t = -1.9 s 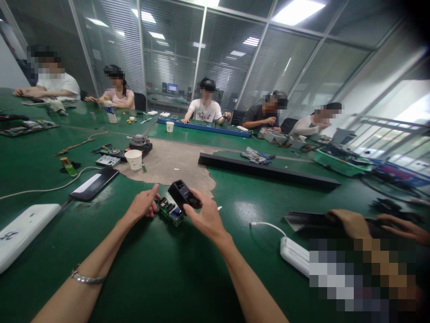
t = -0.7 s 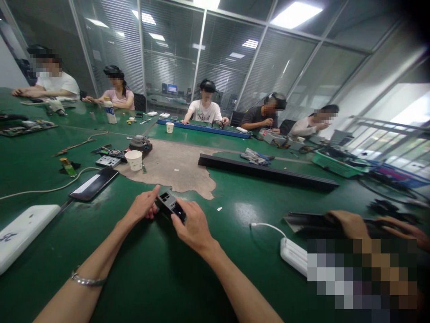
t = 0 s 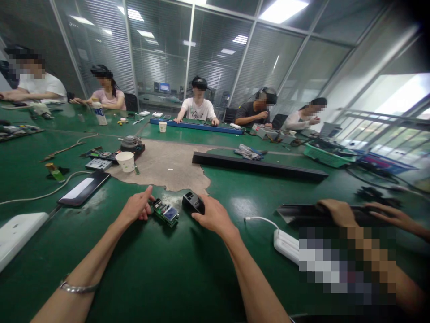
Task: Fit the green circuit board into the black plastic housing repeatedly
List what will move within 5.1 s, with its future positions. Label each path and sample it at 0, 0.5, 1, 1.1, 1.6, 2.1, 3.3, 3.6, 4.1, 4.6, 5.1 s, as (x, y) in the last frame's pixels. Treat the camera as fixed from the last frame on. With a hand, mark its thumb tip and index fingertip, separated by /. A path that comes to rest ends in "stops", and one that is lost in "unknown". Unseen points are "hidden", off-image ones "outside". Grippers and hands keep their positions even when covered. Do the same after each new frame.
black plastic housing: (194, 204) (181, 193) (163, 208) (162, 211) (161, 212) (192, 200) (162, 211) (163, 214) (169, 205) (193, 205) (177, 198)
right hand: (196, 214)/(198, 198) (185, 202)/(186, 186) (166, 216)/(167, 199) (166, 222)/(169, 202) (164, 222)/(167, 208) (196, 204)/(200, 190) (166, 218)/(167, 203) (167, 222)/(168, 209) (173, 213)/(175, 196) (194, 215)/(199, 200) (181, 205)/(181, 191)

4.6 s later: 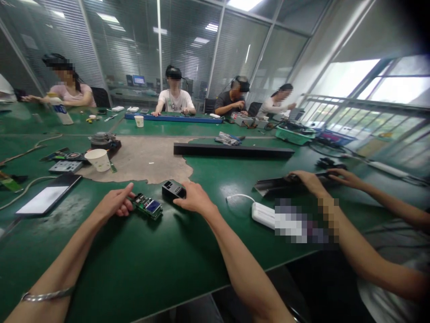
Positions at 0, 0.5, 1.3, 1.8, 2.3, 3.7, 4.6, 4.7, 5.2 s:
black plastic housing: (175, 192) (154, 187) (142, 206) (144, 201) (177, 192) (145, 206) (174, 190) stops
right hand: (176, 201)/(181, 187) (159, 192)/(159, 179) (144, 218)/(145, 194) (148, 207)/(147, 194) (183, 198)/(183, 186) (146, 216)/(148, 198) (180, 194)/(180, 180) (179, 198)/(179, 185) (175, 196)/(175, 186)

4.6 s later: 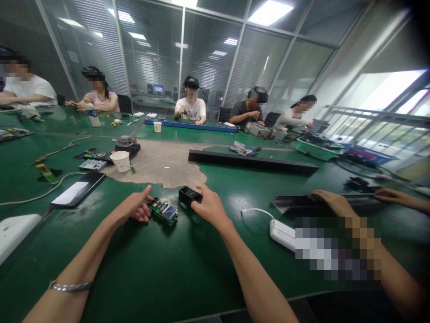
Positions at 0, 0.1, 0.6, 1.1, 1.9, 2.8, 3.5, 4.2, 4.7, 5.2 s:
black plastic housing: (190, 197) (190, 199) (189, 196) (166, 203) (160, 209) (188, 204) (169, 201) (161, 211) (159, 210) (175, 193)
right hand: (196, 202)/(197, 187) (195, 206)/(195, 193) (192, 204)/(191, 193) (166, 208)/(168, 198) (164, 219)/(165, 202) (189, 213)/(192, 195) (172, 206)/(169, 188) (161, 224)/(162, 200) (157, 222)/(160, 201) (178, 200)/(179, 179)

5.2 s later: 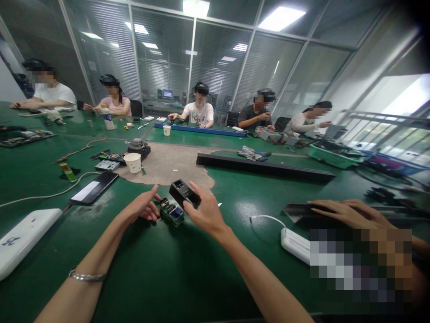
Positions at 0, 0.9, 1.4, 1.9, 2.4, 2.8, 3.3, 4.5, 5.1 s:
black plastic housing: (185, 195) (196, 202) (166, 202) (166, 210) (173, 200) (201, 206) (200, 205) (169, 211) (169, 211)
right hand: (188, 202)/(189, 182) (198, 206)/(198, 189) (170, 210)/(169, 197) (165, 222)/(172, 202) (175, 203)/(178, 185) (203, 209)/(205, 192) (203, 210)/(201, 194) (182, 201)/(175, 198) (172, 220)/(173, 201)

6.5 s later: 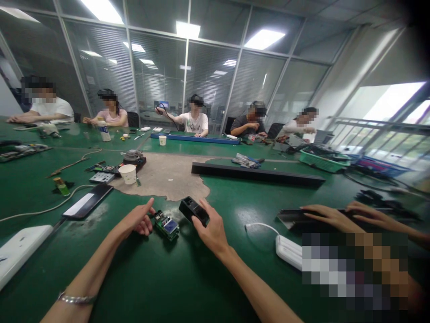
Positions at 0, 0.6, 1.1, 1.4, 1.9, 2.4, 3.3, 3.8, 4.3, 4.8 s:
black plastic housing: (193, 212) (159, 215) (163, 220) (166, 225) (165, 223) (197, 213) (172, 216) (159, 220) (161, 223) (197, 214)
right hand: (197, 217)/(199, 199) (162, 221)/(165, 201) (166, 228)/(169, 206) (167, 240)/(173, 213) (165, 234)/(173, 210) (198, 218)/(203, 201) (175, 221)/(179, 202) (164, 226)/(167, 216) (164, 233)/(167, 216) (200, 221)/(202, 202)

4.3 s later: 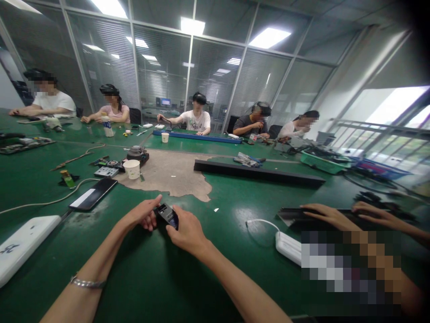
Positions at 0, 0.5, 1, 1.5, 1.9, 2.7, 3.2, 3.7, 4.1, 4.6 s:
black plastic housing: (167, 216) (201, 209) (205, 217) (190, 209) (174, 212) (172, 221) (172, 220) (188, 203) (210, 222) (205, 219)
right hand: (170, 226)/(172, 209) (205, 215)/(207, 198) (209, 225)/(211, 206) (194, 217)/(197, 197) (176, 220)/(179, 201) (176, 232)/(178, 208) (172, 232)/(179, 208) (191, 212)/(197, 192) (214, 232)/(218, 211) (208, 229)/(209, 207)

